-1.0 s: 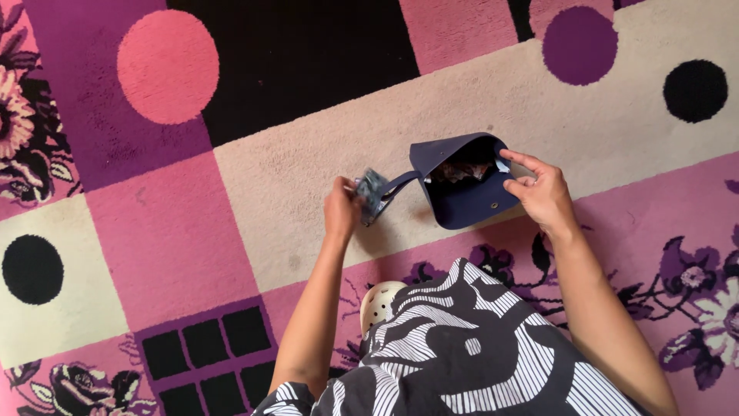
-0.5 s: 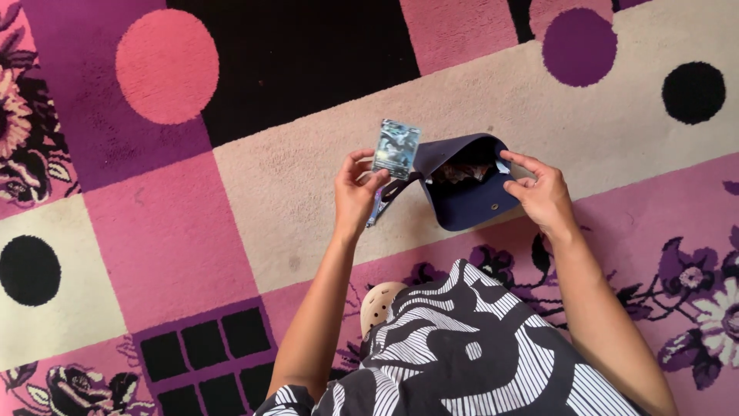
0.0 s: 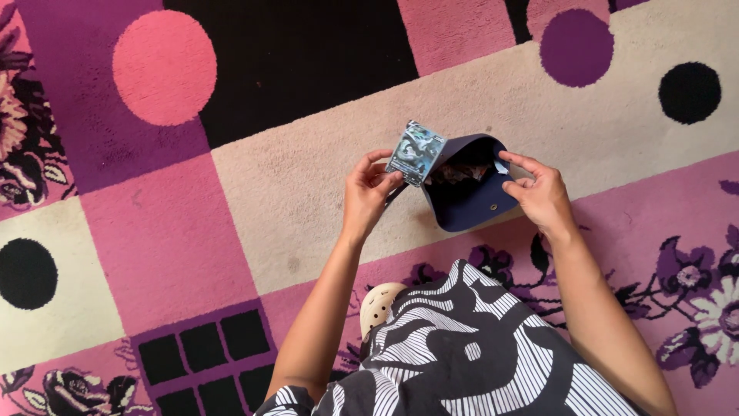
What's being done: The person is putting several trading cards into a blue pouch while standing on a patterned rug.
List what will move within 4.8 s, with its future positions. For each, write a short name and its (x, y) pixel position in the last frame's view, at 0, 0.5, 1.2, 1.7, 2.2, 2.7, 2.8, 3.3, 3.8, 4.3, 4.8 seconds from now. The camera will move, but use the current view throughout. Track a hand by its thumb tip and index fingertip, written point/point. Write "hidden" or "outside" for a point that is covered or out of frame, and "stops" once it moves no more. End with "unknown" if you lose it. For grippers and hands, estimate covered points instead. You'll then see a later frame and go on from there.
teal trading card: (416, 153) (442, 164) (468, 181) (464, 173) hidden hidden hidden hidden hidden hidden hidden
purple and pink trading card: (370, 202) (370, 202) (370, 202) (370, 202) (370, 202) (366, 193) (366, 183) (405, 168) (406, 187) (457, 184) (466, 182)
left hand: (399, 174)/(393, 153) (417, 177)/(415, 154) (444, 178)/(421, 153) (438, 169)/(422, 147) (377, 177)/(365, 171) (365, 203)/(352, 189) (361, 190)/(354, 175) (389, 164)/(384, 153) (406, 192)/(398, 139) (436, 189)/(435, 169) (434, 184)/(434, 173)

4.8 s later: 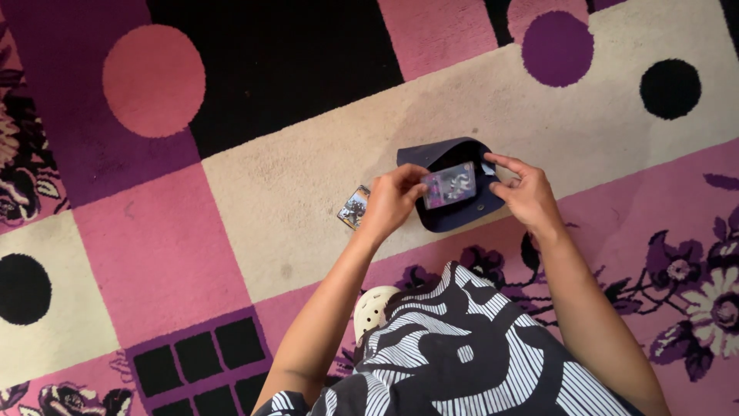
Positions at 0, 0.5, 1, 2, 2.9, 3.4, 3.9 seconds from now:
orange and white trading card: (356, 208) (356, 208) (356, 208) (357, 199) (377, 166) (404, 173) (428, 180)
left hand: (426, 186)/(425, 175) (432, 169)/(417, 154) (428, 163)/(419, 159) (354, 207)/(350, 192) (387, 174)/(376, 153) (396, 172)/(392, 153) (413, 194)/(417, 161)

